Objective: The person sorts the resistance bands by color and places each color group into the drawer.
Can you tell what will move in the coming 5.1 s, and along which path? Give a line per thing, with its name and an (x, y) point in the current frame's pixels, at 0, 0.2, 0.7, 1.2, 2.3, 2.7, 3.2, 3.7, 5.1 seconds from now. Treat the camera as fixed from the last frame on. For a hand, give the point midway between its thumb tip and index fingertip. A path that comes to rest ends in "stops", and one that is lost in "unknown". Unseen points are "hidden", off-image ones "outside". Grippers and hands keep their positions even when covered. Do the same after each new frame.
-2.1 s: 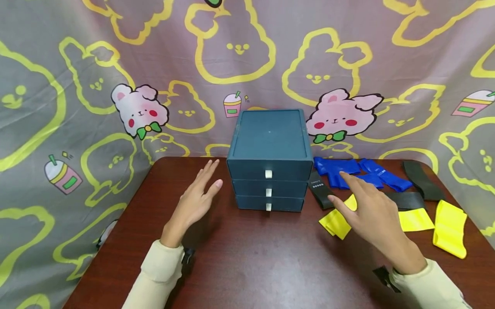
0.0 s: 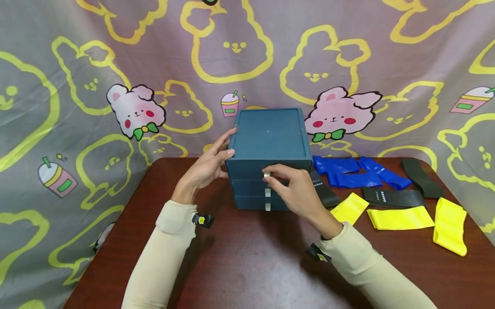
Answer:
teal plastic drawer with white pull tab: (268, 169) (268, 169) (268, 180) (267, 193) (267, 198) stops
right hand: (263, 177) (263, 177) (262, 192) (261, 215) (273, 228) (313, 216) (346, 187) (357, 182) (352, 197)

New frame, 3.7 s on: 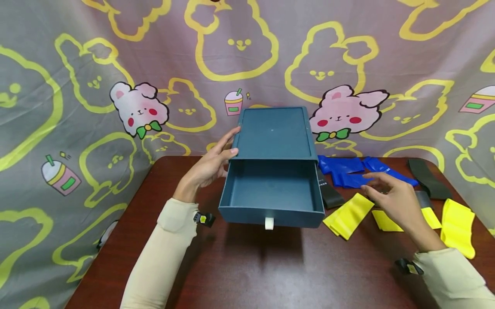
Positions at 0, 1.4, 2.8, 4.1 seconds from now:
right hand: (362, 182) (357, 198) (363, 200) (359, 195)

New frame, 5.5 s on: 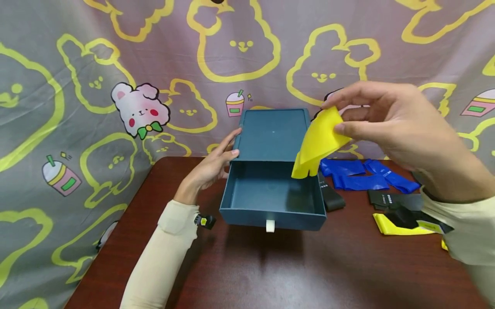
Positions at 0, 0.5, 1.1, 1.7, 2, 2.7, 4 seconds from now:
yellow resistance band: hidden (270, 166) (239, 178) (271, 193) (272, 194) (278, 193) (278, 193)

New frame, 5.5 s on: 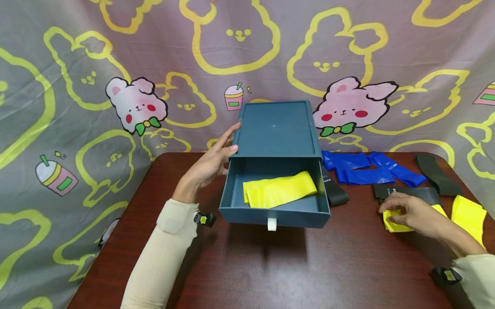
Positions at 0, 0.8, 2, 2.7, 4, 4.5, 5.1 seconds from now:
yellow resistance band: (402, 221) (401, 221) (392, 211) (367, 195) (269, 167) (236, 172) (246, 181)
right hand: (384, 216) (383, 217) (386, 198) (384, 170) (271, 144) (232, 152) (251, 162)

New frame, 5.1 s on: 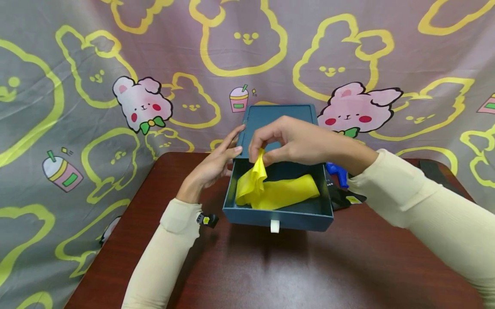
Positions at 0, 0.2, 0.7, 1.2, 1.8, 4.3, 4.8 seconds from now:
yellow resistance band: (252, 182) (264, 186) (282, 192) stops
right hand: (257, 163) (277, 169) (302, 176) (352, 171) (420, 177) unknown

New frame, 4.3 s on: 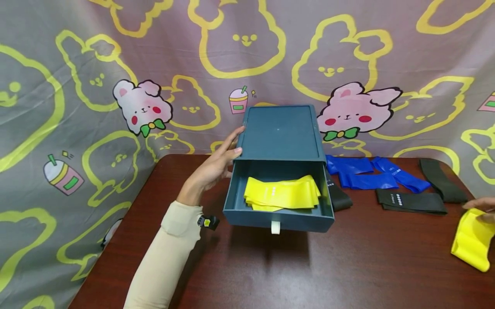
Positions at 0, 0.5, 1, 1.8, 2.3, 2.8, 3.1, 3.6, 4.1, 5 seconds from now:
yellow resistance band: hidden hidden hidden (404, 156) (377, 138) (308, 150) (272, 165) (245, 173) (269, 191) (280, 195)

